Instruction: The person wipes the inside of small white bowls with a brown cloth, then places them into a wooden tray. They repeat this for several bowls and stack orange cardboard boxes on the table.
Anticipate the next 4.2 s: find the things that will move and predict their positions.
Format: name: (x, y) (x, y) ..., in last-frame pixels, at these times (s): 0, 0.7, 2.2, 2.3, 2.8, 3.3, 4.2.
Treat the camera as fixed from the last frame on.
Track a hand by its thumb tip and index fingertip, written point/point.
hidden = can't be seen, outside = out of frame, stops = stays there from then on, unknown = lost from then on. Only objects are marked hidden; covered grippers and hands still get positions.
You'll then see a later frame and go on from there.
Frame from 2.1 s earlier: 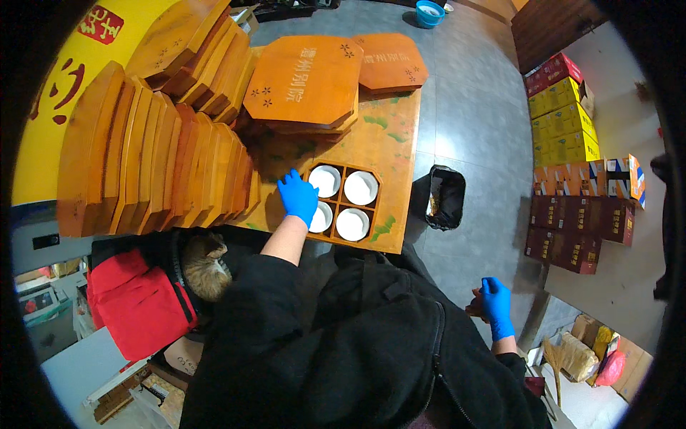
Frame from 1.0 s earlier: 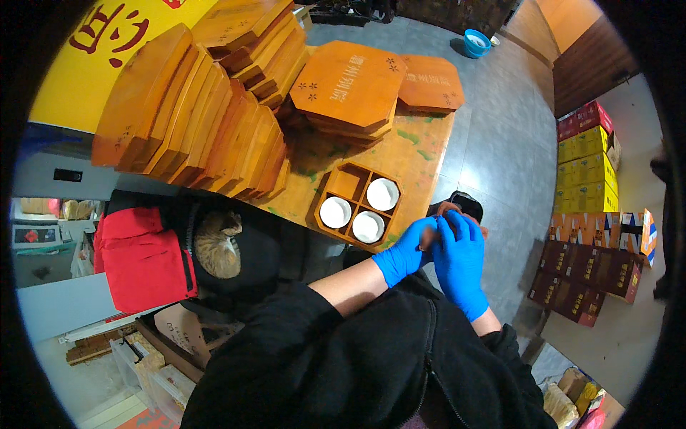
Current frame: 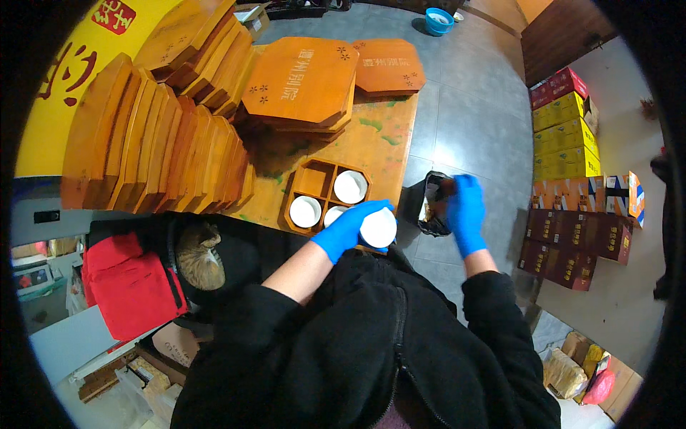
brown cloth: (442, 198) (424, 258) (407, 214) (419, 256) (374, 267) (383, 248) (138, 138)
small white bowl: (377, 227) (315, 179) (296, 176) (296, 176) hidden hidden hidden
light wooden four-compartment tray: (327, 201) (327, 201) (327, 201) (327, 201) hidden hidden (120, 127)
orange octagonal wooden lid: (301, 79) (301, 79) (366, 124) (369, 186) (336, 203) (339, 205) (79, 101)
left hand: (378, 201)/(388, 208) (309, 174)/(305, 164) (273, 163)/(302, 153) (308, 189)/(325, 182) (297, 198)/(287, 197) (308, 203)/(312, 207) (76, 255)/(66, 234)
right hand: (450, 198)/(452, 188) (431, 241)/(431, 251) (418, 176)/(408, 173) (421, 222)/(417, 218) (360, 235)/(369, 234) (373, 213)/(366, 215) (84, 73)/(102, 75)

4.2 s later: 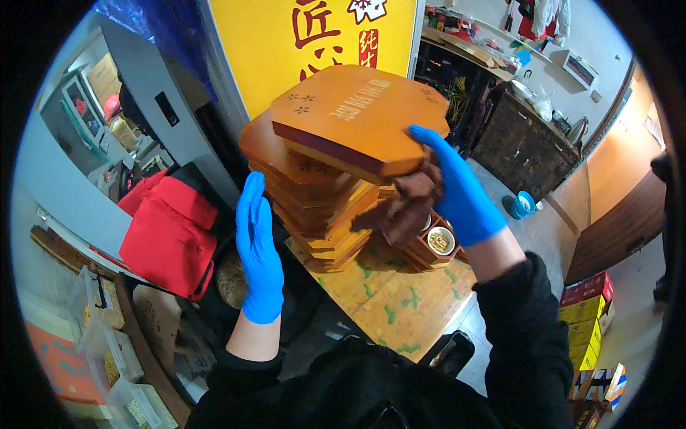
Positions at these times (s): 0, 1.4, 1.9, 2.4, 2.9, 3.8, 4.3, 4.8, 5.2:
brown cloth: (405, 206) (436, 294) (416, 377) (403, 370) (414, 384) (438, 385) (445, 385) (452, 384) (490, 378)
light wooden four-compartment tray: (348, 159) (305, 148) hidden hidden hidden hidden hidden hidden hidden
orange octagonal wooden lid: (359, 113) (339, 106) stops
dark wooden four-compartment tray: hidden (438, 240) (417, 326) (400, 323) (406, 321) stops
small white bowl (green-white snacks): (433, 222) (433, 222) (433, 222) (414, 323) (460, 363) (483, 370) (450, 366) (461, 373) (482, 381)
left hand: (265, 203)/(258, 174) (367, 283)/(365, 263) (387, 329)/(391, 318) (379, 316)/(376, 313) (419, 356)/(412, 353) (442, 353)/(439, 353) (462, 344)/(451, 354) (463, 362)/(455, 360) (470, 366)/(470, 371)
right hand: (419, 130)/(400, 130) (451, 275)/(449, 271) (427, 357)/(435, 347) (411, 347)/(419, 348) (429, 369)/(424, 364) (435, 379)/(436, 371) (458, 388)/(450, 385) (442, 374)/(446, 367) (483, 384)/(488, 381)

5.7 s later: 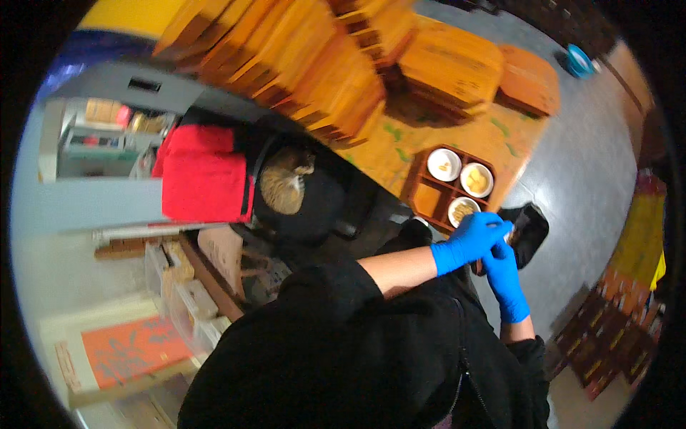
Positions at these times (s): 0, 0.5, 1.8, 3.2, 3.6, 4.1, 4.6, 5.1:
brown cloth: (480, 264) (489, 270) (544, 256) (560, 261) (578, 279) (532, 265) (544, 224) (500, 276)
small white bowl (green-white snacks): (506, 232) (425, 208) (432, 199) stops
small white bowl (brown snacks): (463, 212) (463, 212) (512, 250) (547, 262) (543, 257) (546, 255) (533, 238) (530, 242)
left hand: (504, 229)/(500, 229) (417, 203)/(426, 193) (519, 231)/(528, 239) (556, 249)/(555, 248) (558, 241)/(549, 246) (550, 244)/(550, 240) (544, 212)/(540, 221) (536, 221)/(533, 221)
right hand: (478, 249)/(476, 245) (505, 247)/(501, 246) (512, 259)/(521, 244) (545, 259)/(544, 253) (555, 275)/(555, 277) (535, 258)/(539, 250) (534, 241)/(539, 230) (521, 252)/(524, 248)

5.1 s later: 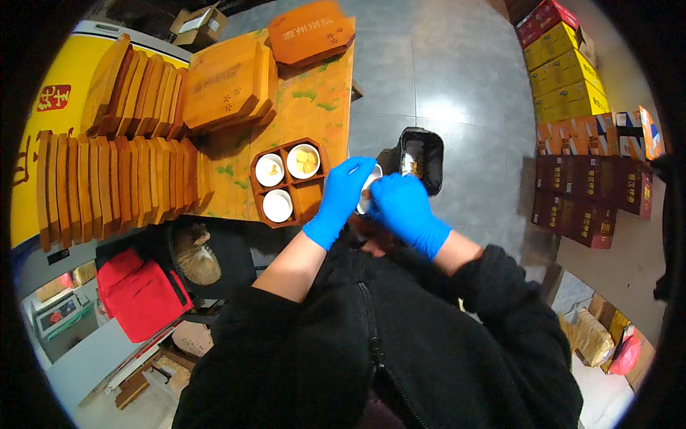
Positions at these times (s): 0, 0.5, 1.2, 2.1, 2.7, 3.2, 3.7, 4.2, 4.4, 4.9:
brown cloth: (374, 234) (360, 231) (337, 222) (375, 229) (405, 234) (452, 246) (436, 194) (409, 138) (466, 159) (319, 223)
small white bowl (brown snacks): (369, 188) (315, 199) stops
small white bowl (few crumbs): (270, 169) (270, 169) (277, 171) (359, 187) (406, 191) (418, 161) (422, 201) (383, 193) (369, 193) (306, 204)
left hand: (365, 161)/(370, 162) (301, 193)/(303, 187) (272, 180)/(255, 178) (349, 174)/(355, 169) (405, 166)/(411, 174) (441, 151)/(418, 149) (424, 176)/(427, 175) (398, 180)/(397, 175) (386, 199)/(381, 171) (300, 194)/(308, 190)
right hand: (381, 198)/(384, 191) (341, 203)/(351, 209) (330, 198)/(344, 200) (359, 193)/(376, 181) (434, 187)/(421, 212) (463, 231)/(459, 228) (426, 194)/(427, 182) (435, 165)/(433, 150) (427, 169)/(431, 151) (318, 219)/(312, 217)

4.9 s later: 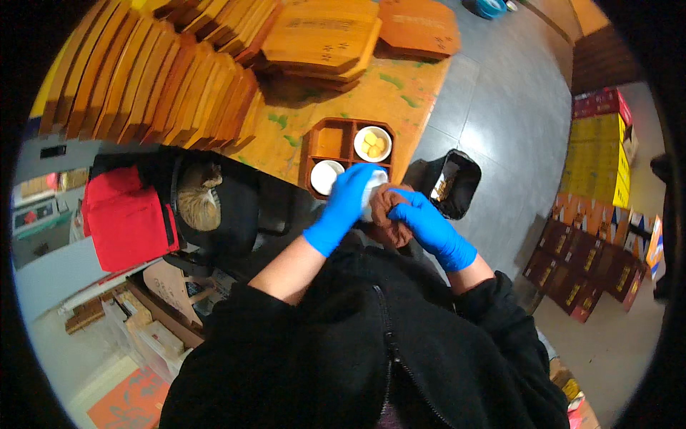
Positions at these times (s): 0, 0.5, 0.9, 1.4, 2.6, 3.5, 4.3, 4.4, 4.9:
brown cloth: (390, 213) (337, 150) (336, 153) (417, 190) (339, 140) (468, 223) (449, 218) (423, 239) (449, 239)
small white bowl (few crumbs): (374, 189) (259, 251) (256, 241) (285, 183) (271, 174) (333, 140) stops
small white bowl (yellow snacks): (372, 144) (372, 144) (372, 144) (372, 144) (372, 144) (372, 144) (396, 170) (412, 202) (459, 217)
left hand: (369, 176)/(375, 175) (242, 239)/(271, 230) (247, 230)/(264, 223) (285, 173)/(287, 165) (264, 170)/(267, 163) (319, 129)/(321, 121) (379, 158)/(374, 158) (397, 188)/(392, 188) (413, 204)/(407, 205)
right hand: (393, 210)/(383, 205) (333, 153)/(341, 147) (338, 146)/(335, 143) (430, 176)/(431, 167) (338, 142)/(342, 140) (483, 208)/(484, 213) (442, 211)/(446, 202) (431, 215)/(435, 200) (462, 217)/(451, 212)

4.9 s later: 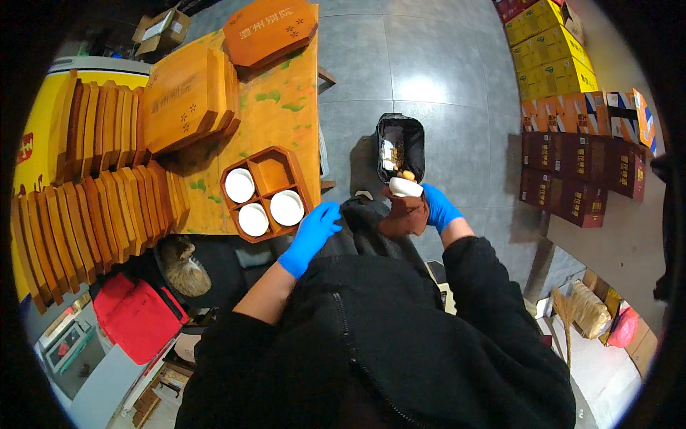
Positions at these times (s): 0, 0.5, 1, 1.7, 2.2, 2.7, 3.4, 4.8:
brown cloth: (404, 216) (397, 221) (441, 213) (436, 191) (366, 176) (367, 187) (365, 186) (326, 160)
small white bowl (yellow snacks): (405, 188) (382, 189) (388, 205) (401, 190) (369, 203) (358, 181) (353, 206) (283, 166)
left hand: (336, 207)/(337, 208) (346, 179)/(367, 180) (362, 166)/(397, 168) (407, 183)/(411, 185) (363, 167)/(376, 168) (347, 175)/(357, 174) (346, 175)/(363, 177) (225, 253)/(230, 245)
right hand: (408, 188)/(395, 186) (401, 182)/(386, 184) (477, 169)/(442, 171) (401, 224)/(399, 211) (391, 204)/(387, 190) (348, 211)/(348, 206) (348, 208)/(345, 195) (270, 138)/(291, 135)

